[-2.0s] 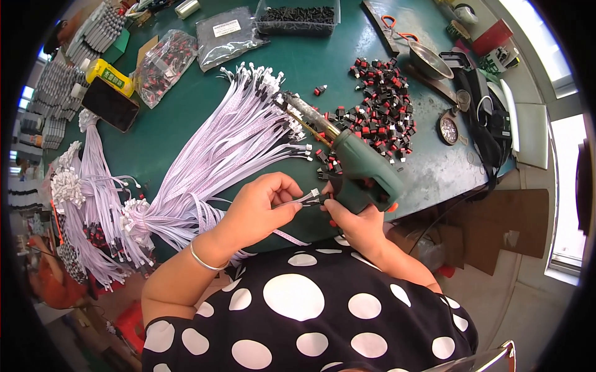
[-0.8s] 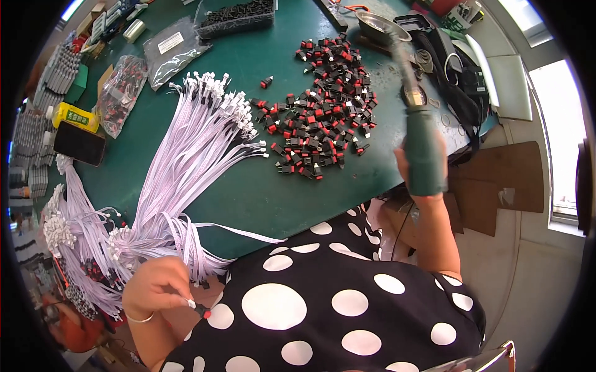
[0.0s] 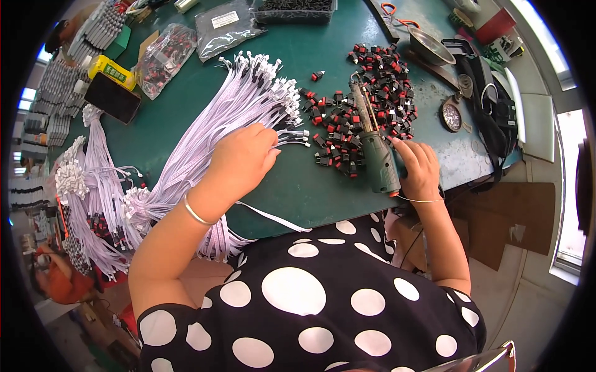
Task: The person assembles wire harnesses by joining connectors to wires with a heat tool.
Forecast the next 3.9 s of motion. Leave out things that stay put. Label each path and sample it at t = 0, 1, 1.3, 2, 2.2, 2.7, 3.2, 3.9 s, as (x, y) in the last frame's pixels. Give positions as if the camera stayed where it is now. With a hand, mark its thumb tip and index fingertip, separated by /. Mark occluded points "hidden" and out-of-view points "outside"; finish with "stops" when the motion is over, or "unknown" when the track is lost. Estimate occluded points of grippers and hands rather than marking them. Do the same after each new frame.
green soldering gun: (376, 156) (376, 154) (369, 175) (339, 141) (338, 140) (394, 227) (384, 230) (393, 167)
white ribbon wire with connector: (282, 139) (287, 176) (283, 199) (291, 192) (292, 192) (284, 168) (283, 164) (282, 172)
black and red push switch: hidden (333, 199) (324, 202) (309, 189) (308, 189) (300, 164) (298, 161) (300, 170)
left hand: (273, 153)/(271, 147) (284, 184)/(290, 186) (280, 206)/(279, 199) (294, 196)/(288, 194) (293, 197)/(287, 195) (288, 175)/(286, 175) (288, 170)/(284, 173) (286, 177)/(283, 179)
right hand: (403, 161)/(396, 139) (339, 198)/(340, 167) (324, 213)/(327, 182) (311, 183)/(318, 163) (311, 183)/(316, 163) (378, 226)/(374, 205) (375, 232)/(356, 219) (358, 199)/(355, 175)

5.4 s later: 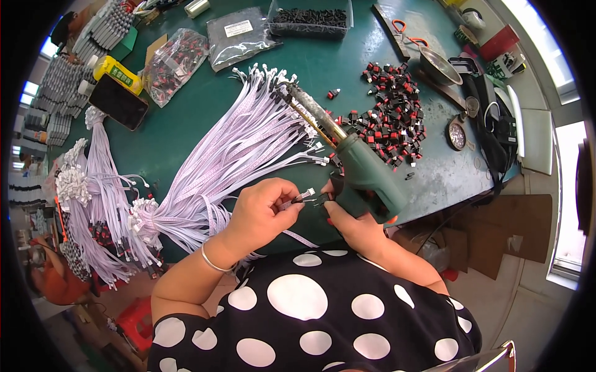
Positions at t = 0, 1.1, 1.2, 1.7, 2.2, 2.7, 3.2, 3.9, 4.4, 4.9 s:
green soldering gun: (363, 171) (360, 194) (363, 192) (346, 187) (339, 196) (343, 183) (393, 251) (386, 251) (414, 197) (395, 247)
white ribbon wire with connector: (303, 196) (302, 202) (303, 201) (308, 202) (310, 202) (309, 196) (306, 182) (306, 181) (308, 187) (300, 177)
black and red push switch: (325, 198) (324, 205) (326, 204) (322, 202) (317, 205) (320, 198) (318, 181) (318, 180) (320, 187) (311, 175)
left hand: (299, 209)/(293, 199) (299, 212)/(299, 205) (298, 213)/(298, 205) (303, 209)/(299, 206) (305, 215)/(299, 213) (309, 206)/(301, 206) (305, 185)/(301, 189) (306, 186)/(301, 190) (306, 193)/(301, 194) (299, 184)/(294, 185)
right hand: (326, 205)/(327, 188) (324, 216)/(320, 192) (325, 214)/(323, 190) (324, 211)/(325, 186) (321, 219)/(325, 187) (323, 214)/(327, 184) (381, 248)/(375, 241) (365, 256)/(373, 233) (379, 227)/(376, 202) (390, 231)/(379, 227)

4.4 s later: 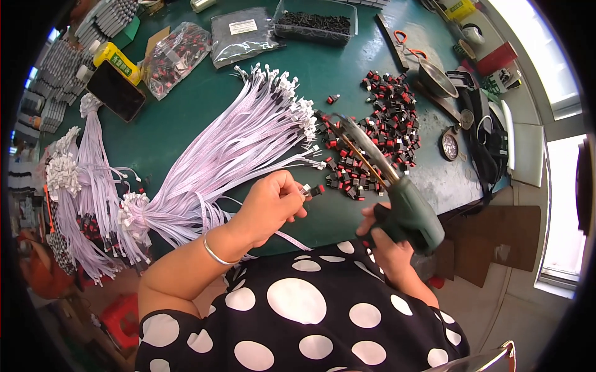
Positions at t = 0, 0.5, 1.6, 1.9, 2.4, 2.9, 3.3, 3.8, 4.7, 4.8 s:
green soldering gun: (408, 205) (387, 253) (406, 234) (350, 179) (357, 168) (356, 176) (357, 177) (357, 180) (381, 192) (364, 199)
white ribbon wire with connector: (304, 190) (297, 179) (300, 181) (302, 196) (308, 202) (313, 202) (312, 203) (314, 211) hidden hidden
black and red push switch: (317, 191) (308, 178) (313, 181) (314, 198) (325, 199) (324, 202) (325, 203) (322, 205) hidden hidden
left hand: (302, 196)/(297, 197) (296, 187)/(291, 187) (298, 191)/(295, 191) (298, 205)/(294, 202) (298, 209)/(294, 204) (308, 204)/(308, 201) (307, 210)/(304, 204) (308, 211)/(307, 206) (232, 304)/(243, 279) (241, 309)/(254, 285)
right hand: (373, 233)/(370, 208) (383, 237)/(372, 233) (386, 242)/(375, 221) (325, 209)/(330, 183) (329, 200)/(333, 189) (328, 209)/(331, 194) (327, 210)/(331, 194) (327, 210)/(331, 195) (394, 192)/(399, 175) (388, 197)/(385, 180)

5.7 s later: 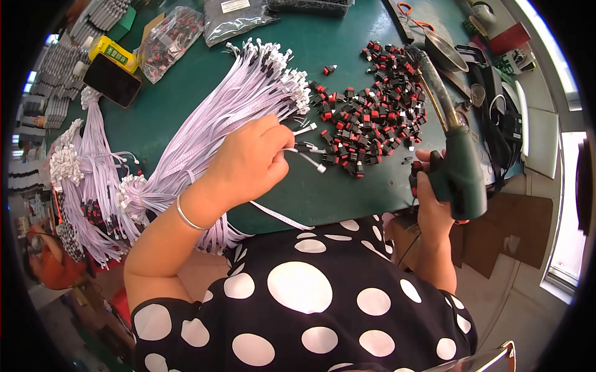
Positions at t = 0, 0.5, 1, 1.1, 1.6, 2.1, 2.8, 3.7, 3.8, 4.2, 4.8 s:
green soldering gun: (461, 163) (395, 170) (390, 190) (393, 178) (385, 177) (385, 189) (359, 164) (363, 162) (359, 161) (355, 167) (352, 165)
white ribbon wire with connector: (305, 157) (306, 207) (302, 223) (307, 217) (299, 182) (299, 205) (296, 192) (305, 189) stops
black and red push switch: (416, 166) (347, 195) (343, 201) (345, 196) (336, 196) (338, 199) (323, 191) (327, 188) (324, 187) (322, 191) (320, 189)
left hand: (276, 152)/(283, 145) (293, 199)/(297, 201) (291, 225)/(302, 214) (296, 220)/(308, 210) (291, 191)/(288, 179) (296, 213)/(300, 203) (299, 201)/(293, 196) (301, 193)/(304, 195) (301, 195)/(303, 195) (304, 193)/(301, 193) (308, 195)/(302, 192)
right hand: (420, 176)/(436, 145) (350, 206)/(365, 158) (347, 210)/(356, 174) (348, 208)/(352, 173) (340, 205)/(342, 172) (336, 213)/(350, 173) (324, 196)/(328, 176) (327, 196)/(334, 166) (326, 191)/(333, 171) (324, 196)/(329, 175) (322, 195)/(327, 172)

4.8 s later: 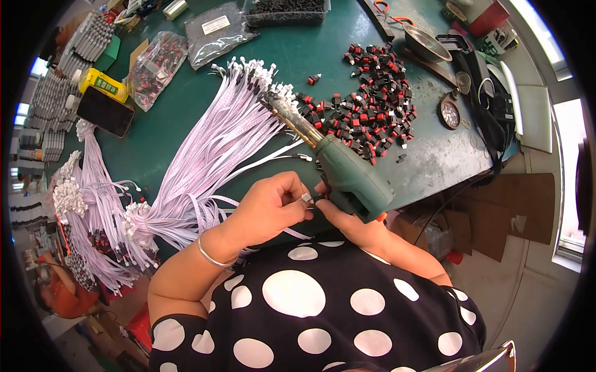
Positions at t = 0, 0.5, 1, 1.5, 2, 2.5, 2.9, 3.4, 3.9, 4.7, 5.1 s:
green soldering gun: (346, 171) (398, 241) (390, 238) (386, 238) (400, 216) (389, 233) (388, 232) (425, 216) (341, 180) (356, 160) (347, 155)
white ribbon wire with connector: (304, 198) (295, 177) (296, 176) (295, 175) (282, 180) (287, 172) (288, 172) (290, 179) (289, 210) (291, 205) (290, 192)
black and red push switch: (318, 198) (311, 176) (310, 172) (309, 171) (298, 174) (300, 163) (301, 165) (304, 173) (307, 210) (315, 205) (309, 194)
left hand: (307, 205)/(301, 203) (300, 182)/(298, 183) (299, 179)/(298, 180) (298, 180)/(297, 179) (288, 185)/(285, 185) (290, 177)/(283, 178) (287, 180)/(284, 180) (290, 186)/(287, 186) (292, 215)/(287, 211) (294, 217)/(285, 207) (290, 203)/(288, 195)
right hand: (320, 203)/(322, 181) (382, 244)/(378, 226) (374, 246)/(369, 225) (371, 241)/(370, 222) (371, 226)/(364, 196) (374, 236)/(368, 225) (368, 253)/(377, 216) (406, 240)/(387, 206) (313, 215)/(308, 193) (321, 208)/(319, 194) (314, 197)/(314, 175)

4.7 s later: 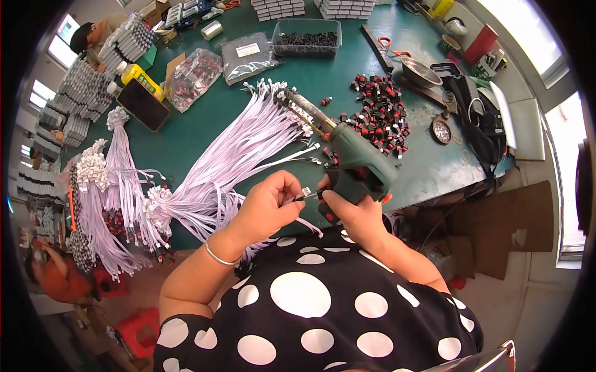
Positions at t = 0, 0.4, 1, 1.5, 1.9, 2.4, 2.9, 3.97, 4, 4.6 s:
green soldering gun: (356, 156) (350, 155) (345, 154) (354, 145) (348, 147) (348, 147) (399, 235) (410, 220) (416, 211) (361, 164)
white ribbon wire with connector: (302, 193) (302, 186) (295, 179) (301, 176) (307, 182) (308, 182) (304, 170) (305, 174) (305, 175) (314, 190)
black and red push switch: (322, 193) (317, 185) (316, 183) (322, 179) (321, 182) (321, 181) (317, 166) (317, 170) (318, 171) (333, 190)
left hand: (303, 204)/(297, 194) (300, 195)/(299, 188) (305, 190)/(300, 190) (302, 184)/(303, 181) (310, 188)/(306, 185) (310, 190)/(307, 185) (307, 179)/(301, 176) (307, 183)/(302, 181) (307, 183)/(302, 181) (308, 199)/(306, 191)
right hand: (327, 196)/(326, 184) (322, 189)/(322, 170) (320, 190)/(321, 171) (331, 178)/(330, 170) (325, 181)/(327, 170) (323, 182)/(325, 170) (388, 230)/(378, 229) (387, 229)/(382, 210) (393, 226)/(383, 204) (336, 198)/(337, 175)

